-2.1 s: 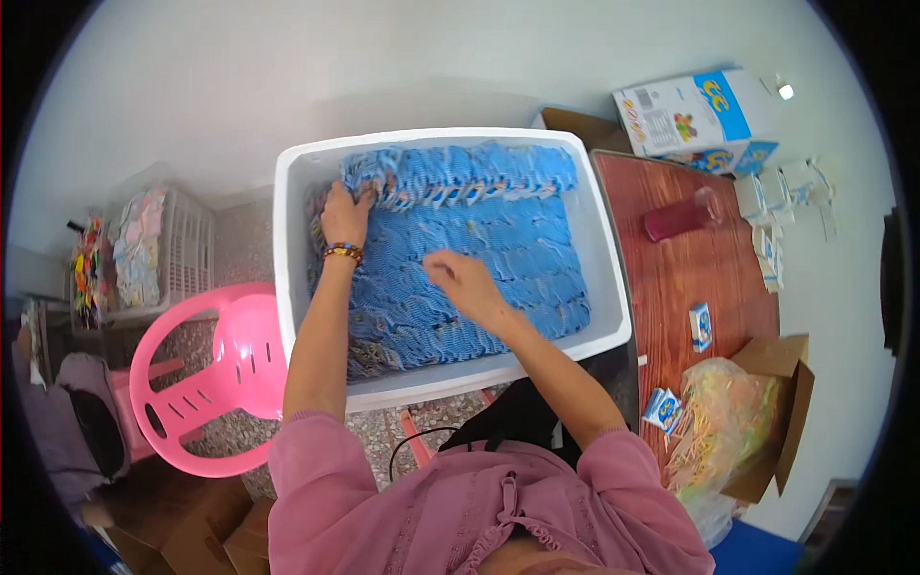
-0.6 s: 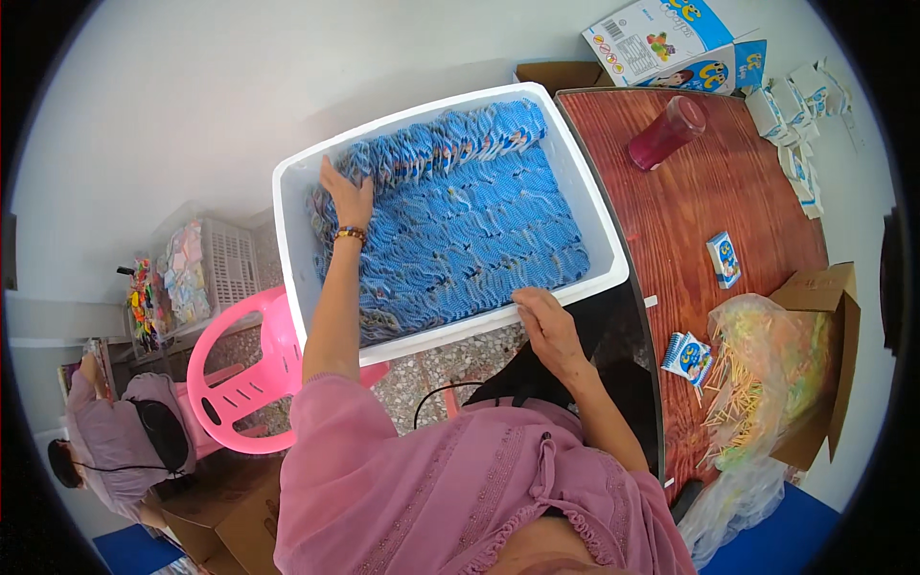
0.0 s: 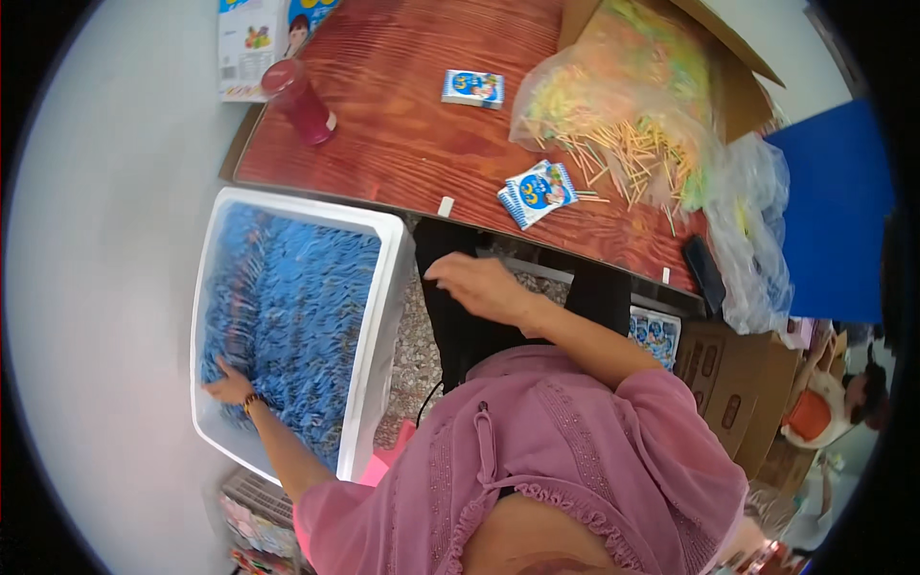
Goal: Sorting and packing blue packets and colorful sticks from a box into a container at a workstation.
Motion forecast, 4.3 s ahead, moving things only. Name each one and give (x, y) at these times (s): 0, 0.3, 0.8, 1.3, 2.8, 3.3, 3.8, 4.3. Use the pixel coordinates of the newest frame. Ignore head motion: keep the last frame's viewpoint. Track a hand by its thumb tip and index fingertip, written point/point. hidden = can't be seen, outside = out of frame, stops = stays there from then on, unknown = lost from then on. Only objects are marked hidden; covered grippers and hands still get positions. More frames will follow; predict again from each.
blue and white candy packet: (540, 190) (540, 190) (528, 190) (532, 196) (557, 186) (586, 203) (583, 201) (605, 212)
left hand: (218, 358)/(200, 389) (208, 376)/(199, 410) (199, 381)/(196, 405) (393, 214)/(377, 189) (552, 176)/(550, 171) (567, 185)/(569, 184) (565, 184)/(573, 190) (585, 192)/(594, 200)
right hand: (449, 286)/(435, 276) (551, 180)/(560, 168) (548, 178)/(559, 170) (549, 170)/(547, 163) (582, 180)/(578, 181) (616, 197)/(612, 199) (628, 214)/(632, 193) (621, 228)/(617, 212)

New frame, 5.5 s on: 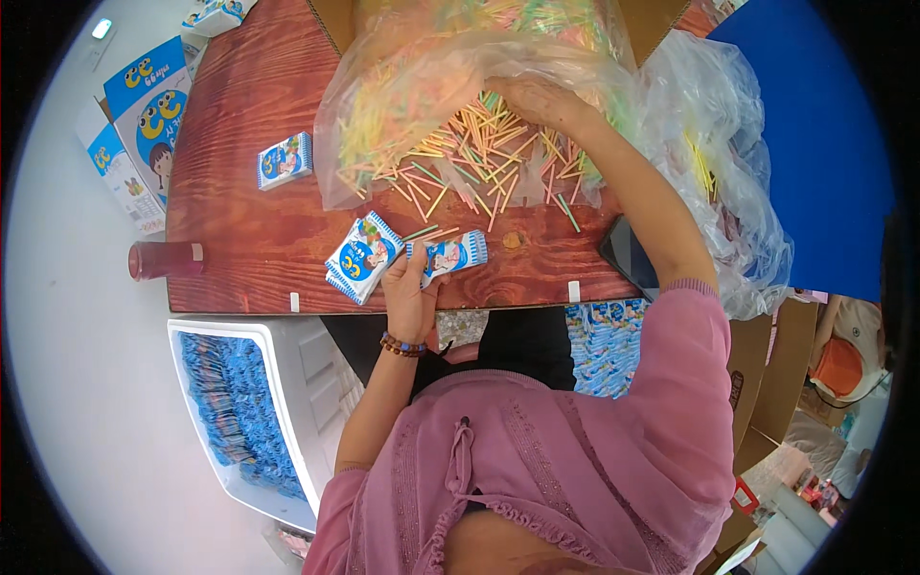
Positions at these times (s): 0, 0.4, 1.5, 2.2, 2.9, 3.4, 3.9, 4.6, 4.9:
blue and white candy packet: (448, 254) (447, 256) (448, 255) (446, 256) (446, 257) (444, 253) (449, 224) (436, 203) (435, 201)
bunch of colorful candy sticks: hidden hidden hidden (518, 100) (525, 121) (547, 108) (549, 116) (494, 171) (477, 176)
left hand: (414, 247)/(431, 250) (414, 247)/(430, 250) (416, 248)/(429, 249) (413, 249)/(425, 249) (415, 248)/(425, 246) (412, 246)/(425, 245) (409, 225)/(427, 230) (403, 206)/(422, 203) (401, 201)/(416, 198)
right hand: (509, 94)/(484, 82) (512, 97)/(494, 86) (507, 126)/(492, 109) (515, 106)/(513, 89) (515, 117)/(512, 110) (543, 94)/(531, 97) (560, 99)/(533, 95) (509, 159)/(495, 144) (488, 167)/(476, 159)

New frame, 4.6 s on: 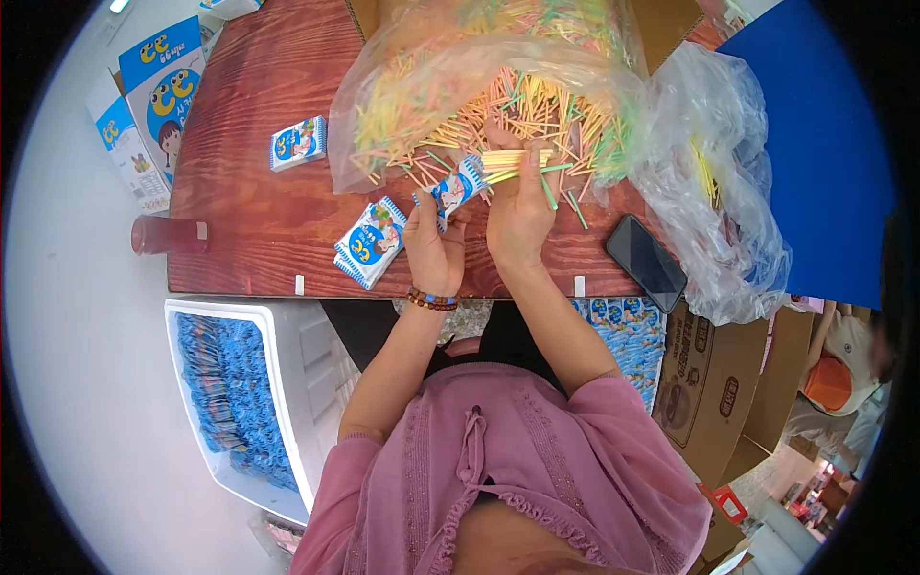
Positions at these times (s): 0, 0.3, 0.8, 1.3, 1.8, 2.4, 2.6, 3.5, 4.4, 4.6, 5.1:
blue and white candy packet: (453, 190) (452, 188) (447, 168) (443, 149) (418, 176) (301, 177) stops
blue and white candy packet: (371, 240) (371, 240) (371, 240) (371, 240) (371, 240) (371, 240) (371, 240) (357, 194) (422, 212) (418, 212) (454, 225)
bunch of colorful candy sticks: (513, 162) (497, 165) (477, 149) hidden hidden hidden hidden hidden hidden hidden hidden
left hand: (420, 192)/(438, 191) (418, 187)/(433, 185) (415, 171)/(433, 158) (420, 167)/(436, 147) (413, 181)/(412, 166) (297, 179)/(281, 178) (342, 217)/(323, 210) (346, 219)/(323, 198) (392, 208)/(398, 209) (383, 208)/(391, 212) (416, 223)/(431, 230)
right hand: (529, 151)/(515, 137) (509, 157)/(496, 149) (505, 134)/(470, 113) (478, 155)/(463, 144) (468, 150)/(453, 150) (529, 117)/(531, 103) (486, 159)/(486, 144) (392, 169)/(393, 166) (447, 199)/(447, 203) (471, 194)/(467, 200) (493, 181)/(481, 180)

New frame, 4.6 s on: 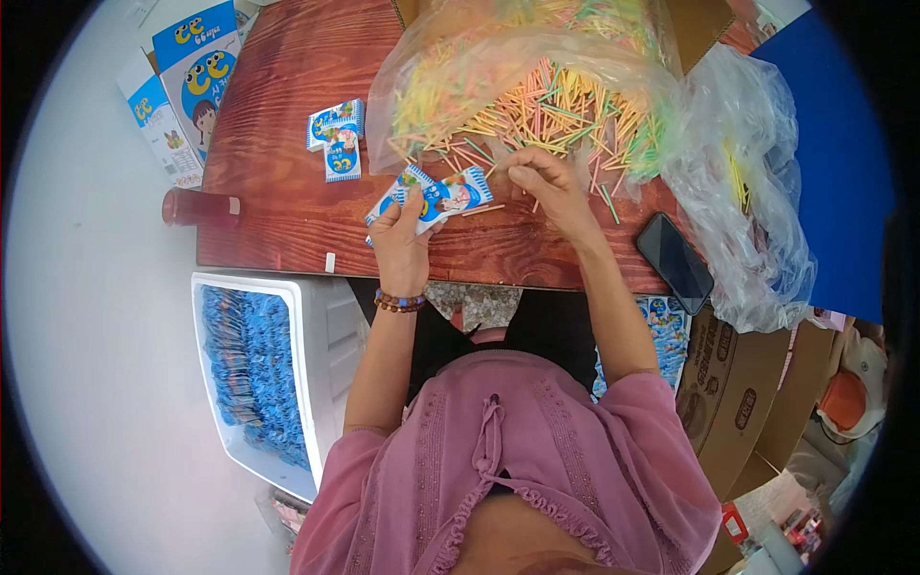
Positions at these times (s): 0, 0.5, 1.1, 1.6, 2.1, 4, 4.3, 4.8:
blue and white candy packet: (451, 196) (488, 210) (502, 233) (498, 236) (502, 231) (492, 181) (488, 179) (482, 172)
bunch of colorful candy sticks: hidden hidden hidden hidden (556, 82) (554, 137) (544, 154) (504, 147)
left hand: (417, 191)/(425, 194) (450, 207)/(464, 214) (471, 223)/(482, 226) (468, 224)/(478, 224) (471, 222)/(480, 222) (458, 181)/(474, 182) (456, 180)/(471, 177) (452, 174)/(472, 165)
right hand: (505, 180)/(500, 186) (527, 169)/(515, 168) (485, 69)/(507, 49) (497, 79)/(509, 66) (551, 87)/(552, 74) (579, 122)/(565, 115) (563, 141)/(552, 124) (526, 145)/(503, 112)

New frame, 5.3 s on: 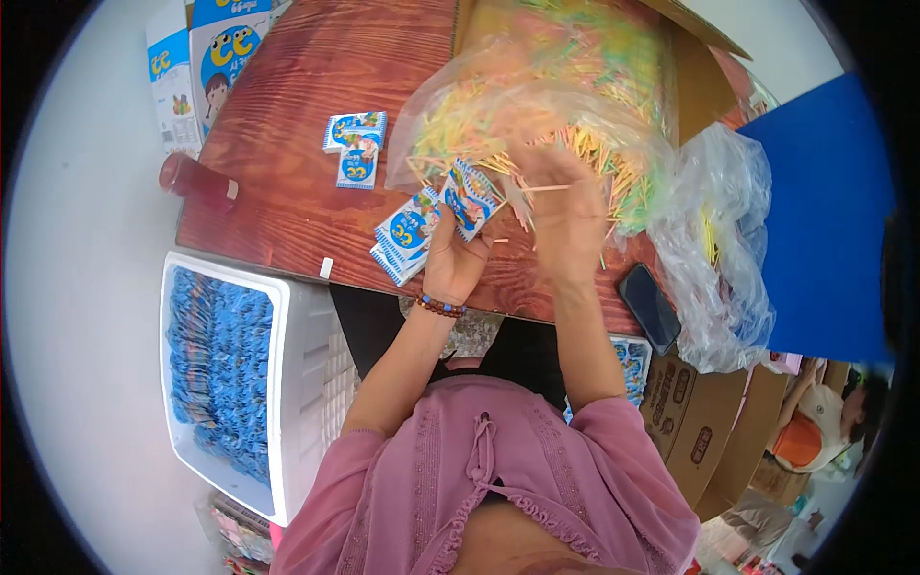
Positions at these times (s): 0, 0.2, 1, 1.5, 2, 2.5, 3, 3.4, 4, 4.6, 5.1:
blue and white candy packet: (470, 197) (464, 185) (358, 165) stops
blue and white candy packet: (410, 226) (410, 226) (410, 226) (420, 228) (416, 214) (443, 205) (454, 216) (451, 218) (462, 218) (466, 236) (489, 251)
left hand: (444, 205)/(461, 187) (435, 194)/(452, 174) (358, 160)/(352, 159) (379, 194)/(355, 183) (387, 211)/(380, 214) (423, 207)/(427, 204) (444, 210)/(449, 207) (436, 208)/(441, 205) (443, 203)/(451, 205) (455, 223)/(463, 227) (469, 234)/(485, 236)
right hand: (562, 178)/(529, 149) (506, 182)/(498, 165) (443, 206)/(439, 210) (445, 200)/(452, 198) (442, 192)/(447, 192) (468, 204)/(463, 197) (489, 222)/(493, 214) (490, 223)/(496, 222) (515, 242)/(520, 238) (491, 285)/(490, 268) (503, 280)/(496, 265)

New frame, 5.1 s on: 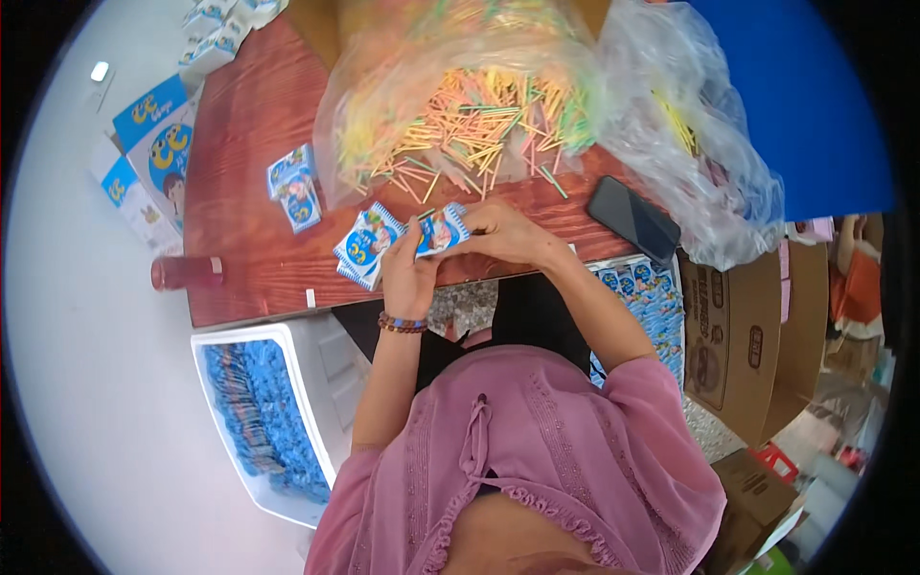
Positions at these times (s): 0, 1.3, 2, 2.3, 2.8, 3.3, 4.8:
blue and white candy packet: (440, 230) (453, 247) (453, 247) (452, 246) (454, 247) (453, 246) (433, 210)
bunch of colorful candy sticks: hidden hidden hidden (476, 89) (480, 112) (489, 116) (465, 172)
left hand: (411, 223)/(429, 218) (418, 236)/(433, 239) (420, 237)/(434, 237) (420, 236)/(432, 235) (422, 238)/(432, 232) (423, 238)/(431, 232) (403, 211)/(419, 207)
right hand: (454, 254)/(445, 242) (493, 137)/(472, 127) (493, 126)/(484, 119) (475, 110)/(473, 98) (471, 127)/(476, 118) (477, 126)/(476, 119) (463, 162)/(447, 146)

